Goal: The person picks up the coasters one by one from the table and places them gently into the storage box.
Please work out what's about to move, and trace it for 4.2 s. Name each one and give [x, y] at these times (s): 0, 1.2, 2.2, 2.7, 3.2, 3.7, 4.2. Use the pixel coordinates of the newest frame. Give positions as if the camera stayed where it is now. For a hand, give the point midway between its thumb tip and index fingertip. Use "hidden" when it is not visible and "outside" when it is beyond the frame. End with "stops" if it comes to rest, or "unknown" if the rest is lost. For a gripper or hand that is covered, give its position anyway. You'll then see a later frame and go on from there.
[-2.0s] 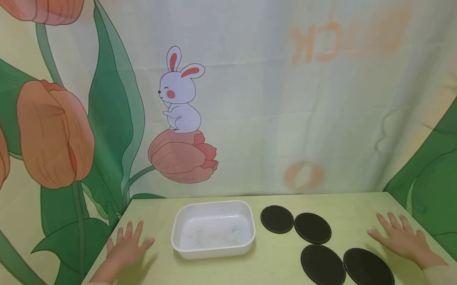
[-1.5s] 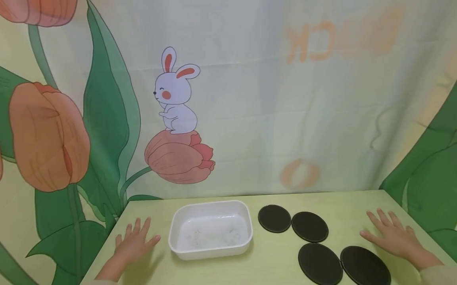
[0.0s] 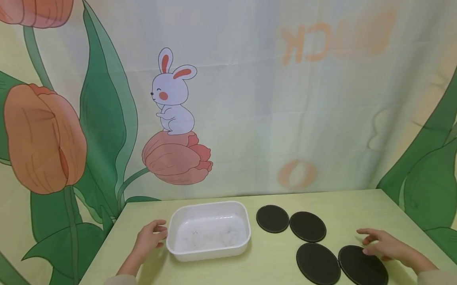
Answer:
round black coaster: [363, 266] [363, 266] hidden [367, 265] [347, 256] [327, 247] [300, 241]
right hand: [350, 232] [352, 243] unknown

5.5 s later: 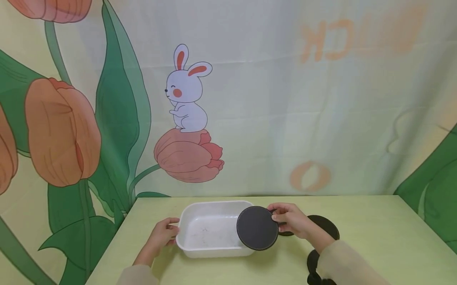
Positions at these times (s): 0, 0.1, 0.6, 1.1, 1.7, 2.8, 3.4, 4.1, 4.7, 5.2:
round black coaster: [257, 228] [253, 227] [237, 222] [221, 222] [215, 229] [214, 235] stops
right hand: [265, 208] [262, 207] [248, 205] [235, 206] [228, 213] [229, 217] [248, 214] [278, 218] [303, 225] [317, 231]

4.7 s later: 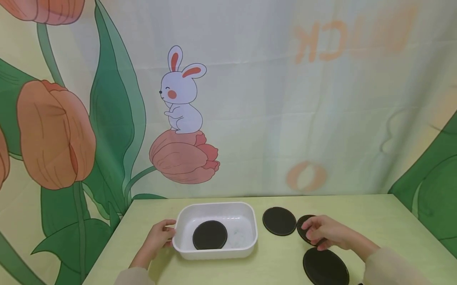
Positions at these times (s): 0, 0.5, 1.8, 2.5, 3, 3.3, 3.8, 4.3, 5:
round black coaster: [326, 268] [326, 268] [326, 268] [326, 267] [326, 267] [324, 267] [307, 260] [280, 245] [246, 237]
right hand: [298, 225] [313, 230] [322, 246] [324, 247] [323, 245] [323, 242] [308, 234] [286, 223] [256, 218]

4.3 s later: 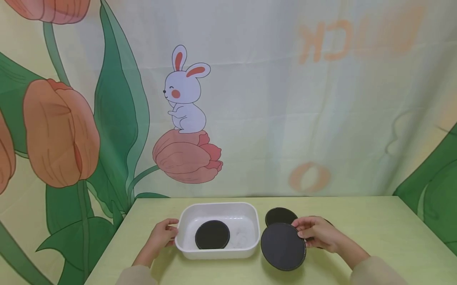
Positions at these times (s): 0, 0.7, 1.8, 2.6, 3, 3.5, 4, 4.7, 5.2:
round black coaster: [283, 246] [249, 238] [220, 227] [215, 232] stops
right hand: [289, 224] [259, 218] [234, 211] [227, 218] [227, 221] [228, 220] [231, 217] [239, 205] [259, 200]

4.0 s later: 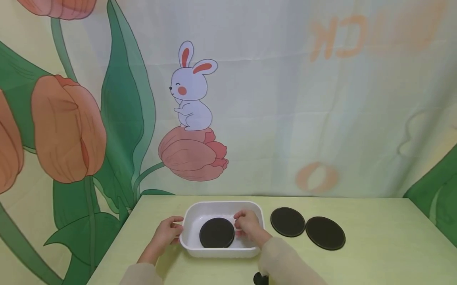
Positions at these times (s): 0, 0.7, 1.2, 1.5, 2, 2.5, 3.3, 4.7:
right hand: [235, 216] [244, 204] [265, 200] [279, 202] [298, 206] [312, 210] [326, 217] [327, 227]

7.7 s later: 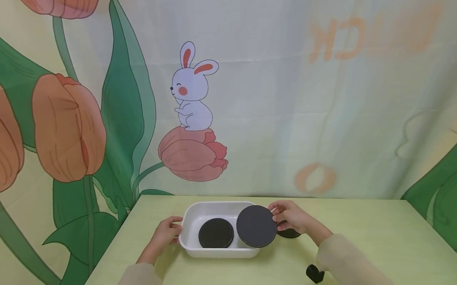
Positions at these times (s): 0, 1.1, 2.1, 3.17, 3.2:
round black coaster: [256, 226] [222, 227] [217, 232] stops
right hand: [267, 210] [236, 213] [231, 219] [234, 212] [235, 212]

